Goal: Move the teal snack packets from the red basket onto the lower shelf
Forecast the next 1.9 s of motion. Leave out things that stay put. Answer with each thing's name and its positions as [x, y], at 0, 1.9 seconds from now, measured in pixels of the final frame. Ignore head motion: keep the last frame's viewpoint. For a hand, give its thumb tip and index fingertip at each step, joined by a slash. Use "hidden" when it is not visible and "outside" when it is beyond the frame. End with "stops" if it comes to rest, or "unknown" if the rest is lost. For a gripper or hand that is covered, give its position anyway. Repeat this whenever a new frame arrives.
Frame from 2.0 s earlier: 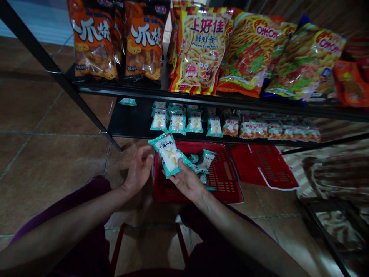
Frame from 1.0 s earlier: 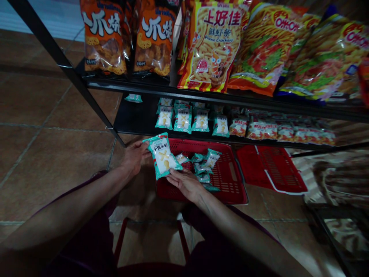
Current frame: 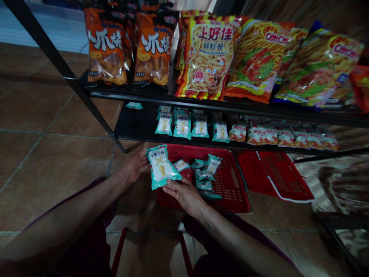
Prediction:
teal snack packet: [161, 166] [145, 145]
left hand: [148, 150]/[149, 152] [145, 144]/[143, 140]
right hand: [169, 180]/[170, 177] [147, 150]/[153, 145]

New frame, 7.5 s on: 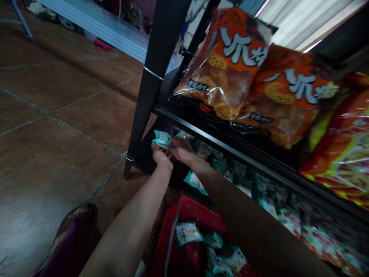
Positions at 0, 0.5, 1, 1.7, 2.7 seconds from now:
teal snack packet: [162, 139] [170, 192] outside outside [235, 268]
left hand: [153, 144]/[162, 143] [162, 185]/[170, 189] outside/[224, 239] outside/[266, 260] [235, 247]/[221, 235]

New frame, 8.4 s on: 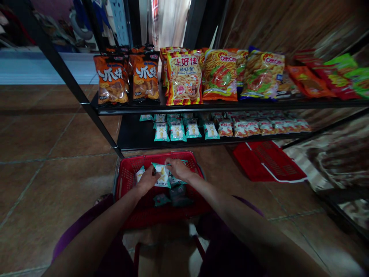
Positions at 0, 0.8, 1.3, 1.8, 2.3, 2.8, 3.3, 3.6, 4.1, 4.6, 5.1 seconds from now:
teal snack packet: [162, 175] [167, 171] [166, 165] [160, 162] [159, 159] [169, 169] [172, 171] [175, 174] [171, 181] [160, 166] [162, 170]
left hand: [162, 173]/[160, 170] [161, 160]/[160, 162] [157, 155]/[154, 158] [151, 151]/[150, 154] [149, 153]/[146, 155] [168, 181]/[166, 179] [165, 178]/[162, 180] [168, 186]/[165, 187] [172, 168]/[170, 168] [153, 158]/[152, 159] [158, 161]/[156, 159]
right hand: [168, 168]/[165, 168] [169, 158]/[169, 161] [165, 159]/[164, 156] [165, 166]/[162, 159] [169, 162]/[169, 153] [175, 152]/[175, 151] [175, 154]/[175, 154] [173, 155]/[174, 156] [166, 161]/[166, 163] [166, 163]/[166, 158] [169, 155]/[167, 155]

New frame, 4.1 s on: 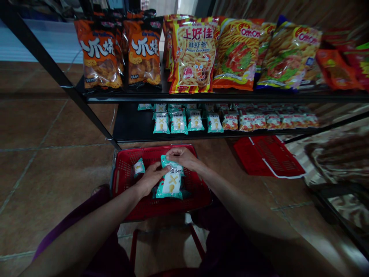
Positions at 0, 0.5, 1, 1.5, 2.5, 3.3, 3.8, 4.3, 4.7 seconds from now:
teal snack packet: [171, 178] [159, 162] [162, 167] [168, 173] [161, 166] [165, 156] [156, 151] stops
left hand: [172, 166]/[171, 165] [152, 153]/[150, 153] [157, 157]/[155, 155] [163, 160]/[162, 158] [153, 152]/[153, 153] [163, 160]/[162, 157] [156, 154]/[155, 151] stops
right hand: [166, 158]/[166, 158] [166, 160]/[166, 152] [170, 151]/[167, 150] [171, 150]/[172, 150] [164, 163]/[162, 154] [168, 153]/[168, 147] [164, 159]/[167, 156] stops

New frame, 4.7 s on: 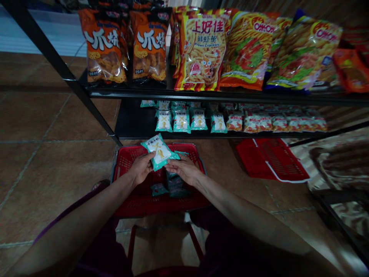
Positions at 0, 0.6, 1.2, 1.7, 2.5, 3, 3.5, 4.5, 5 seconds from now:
teal snack packet: [159, 152] [159, 152] [158, 146] [152, 152] [157, 152] [155, 152] [155, 152] [152, 158] [152, 159]
left hand: [157, 153]/[157, 152] [156, 153]/[156, 154] [154, 151]/[155, 150] [142, 142]/[147, 143] [141, 141]/[145, 142] [137, 139]/[141, 141] [142, 140]/[143, 140] [139, 141]/[139, 143] [139, 141]/[139, 145]
right hand: [167, 161]/[170, 158] [166, 161]/[169, 158] [169, 163]/[167, 157] [167, 168]/[158, 162] [168, 159]/[171, 156] [168, 159]/[171, 156] [167, 160]/[168, 156] [162, 168]/[161, 163] [158, 170]/[160, 164]

